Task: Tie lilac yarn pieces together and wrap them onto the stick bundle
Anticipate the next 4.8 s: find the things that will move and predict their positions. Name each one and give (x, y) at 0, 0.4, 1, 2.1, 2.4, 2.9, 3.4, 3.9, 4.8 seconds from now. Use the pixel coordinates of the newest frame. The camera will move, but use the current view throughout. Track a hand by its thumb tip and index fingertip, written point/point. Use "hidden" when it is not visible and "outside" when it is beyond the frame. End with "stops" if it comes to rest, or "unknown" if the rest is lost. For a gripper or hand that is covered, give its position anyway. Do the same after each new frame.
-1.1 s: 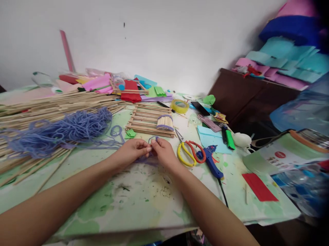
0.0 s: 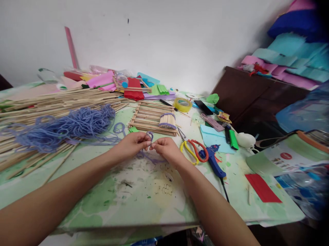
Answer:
left hand: (151, 143)/(150, 146) (152, 144)/(149, 147) (157, 158)/(154, 161) (152, 145)/(151, 147) (152, 145)/(149, 146) (150, 149)/(151, 145) (146, 147)/(149, 140) (141, 146)/(146, 149) (151, 145)/(150, 148)
right hand: (153, 146)/(150, 150) (150, 149)/(149, 153) (159, 139)/(156, 142) (151, 145)/(153, 148) (151, 144)/(153, 148) (152, 145)/(153, 147) (149, 146)/(151, 151) (152, 144)/(152, 148) (149, 146)/(151, 152)

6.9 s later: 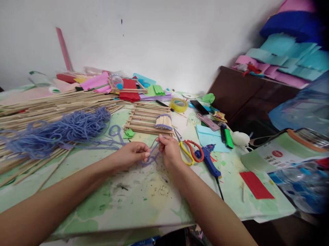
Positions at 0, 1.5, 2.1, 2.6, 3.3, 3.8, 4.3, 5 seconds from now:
lilac yarn strands: (151, 152) (146, 147) (146, 148) (146, 145) (149, 150) (148, 151) (153, 147) (149, 148)
short lilac yarn piece: hidden (158, 137) (174, 133) (177, 134) stops
left hand: (152, 156)/(149, 159) (149, 143)/(144, 148) (148, 142)/(143, 146) (148, 142)/(144, 147) (147, 149)/(146, 153) (149, 149)/(145, 155) (150, 152)/(147, 154) (151, 146)/(151, 145)
right hand: (160, 134)/(159, 139) (162, 132)/(160, 135) (171, 131)/(174, 130) (150, 141)/(147, 138) (149, 149)/(151, 155) (150, 152)/(151, 157) (154, 144)/(153, 148) (149, 147)/(152, 151)

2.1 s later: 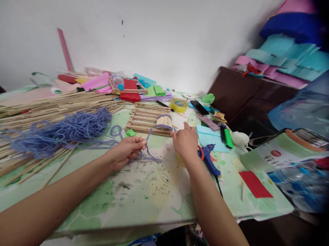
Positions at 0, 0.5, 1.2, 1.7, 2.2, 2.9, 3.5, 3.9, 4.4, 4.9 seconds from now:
left hand: (149, 142)/(144, 146) (149, 142)/(145, 147) (148, 149)/(147, 153) (150, 149)/(146, 154) (151, 152)/(148, 154) (152, 146)/(152, 145) (146, 148)/(147, 151) (146, 139)/(144, 144) (150, 147)/(147, 150) (149, 148)/(146, 152)
right hand: (171, 131)/(175, 130) (150, 141)/(147, 138) (150, 149)/(152, 155) (151, 152)/(152, 157) (155, 144)/(154, 148) (150, 147)/(153, 151) (150, 150)/(149, 156) (143, 156)/(145, 161) (148, 146)/(147, 145) (148, 148)/(150, 154)

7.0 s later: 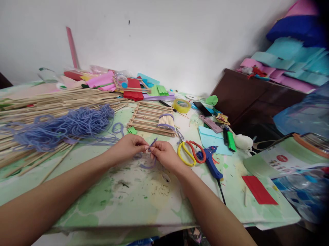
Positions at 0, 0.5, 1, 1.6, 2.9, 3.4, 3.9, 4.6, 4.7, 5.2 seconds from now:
lilac yarn strands: (150, 149) (144, 144) (152, 148) (154, 148) (151, 149) (153, 148) (156, 147) (151, 148) (150, 148) (147, 143)
left hand: (149, 148)/(148, 152) (147, 138)/(145, 144) (153, 146)/(149, 153) (152, 149)/(148, 155) (152, 147)/(147, 152) (150, 149)/(148, 152) (154, 156)/(151, 158) (152, 146)/(150, 149) (150, 147)/(149, 150) (147, 140)/(146, 144)
right hand: (151, 149)/(152, 156) (145, 153)/(146, 157) (153, 143)/(154, 148) (153, 142)/(156, 150) (151, 151)/(155, 155) (155, 146)/(156, 149) (157, 143)/(160, 145) (150, 149)/(152, 151) (150, 149)/(151, 152) (150, 148)/(151, 154)

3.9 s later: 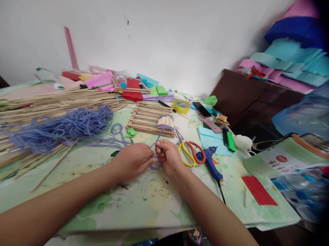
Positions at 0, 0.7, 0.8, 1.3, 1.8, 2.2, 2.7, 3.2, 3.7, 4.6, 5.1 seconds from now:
lilac yarn strands: (155, 148) (150, 149) (149, 149) (146, 144) (149, 147) (150, 150) (149, 150) (155, 147) (150, 149) (145, 145) (148, 147)
left hand: (153, 158)/(150, 160) (151, 147)/(150, 150) (150, 148)/(149, 151) (146, 141)/(145, 145) (151, 145)/(148, 147) (148, 149)/(147, 153) (150, 148)/(146, 154) (153, 157)/(149, 160) (151, 145)/(152, 144) (148, 140)/(145, 146) (150, 145)/(148, 149)
right hand: (157, 144)/(159, 146) (149, 150)/(152, 152) (149, 150)/(151, 153) (149, 149)/(150, 155) (151, 144)/(152, 141) (150, 148)/(152, 156) (151, 151)/(153, 156) (157, 143)/(157, 147) (150, 147)/(152, 152) (145, 155)/(145, 160) (150, 147)/(149, 148)

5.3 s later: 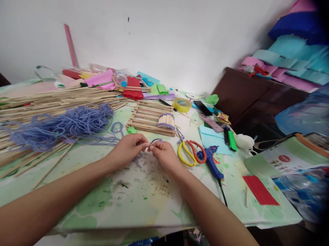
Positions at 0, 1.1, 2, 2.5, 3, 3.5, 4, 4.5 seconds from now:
left hand: (148, 144)/(147, 148) (151, 155)/(149, 156) (151, 146)/(150, 149) (150, 141)/(144, 146) (151, 146)/(147, 149) (150, 139)/(145, 143) (152, 152)/(148, 158) (151, 145)/(148, 152)
right hand: (150, 148)/(148, 151) (157, 143)/(155, 146) (148, 149)/(148, 153) (150, 149)/(150, 154) (150, 149)/(150, 154) (143, 156)/(143, 160) (149, 145)/(150, 146) (152, 147)/(150, 154)

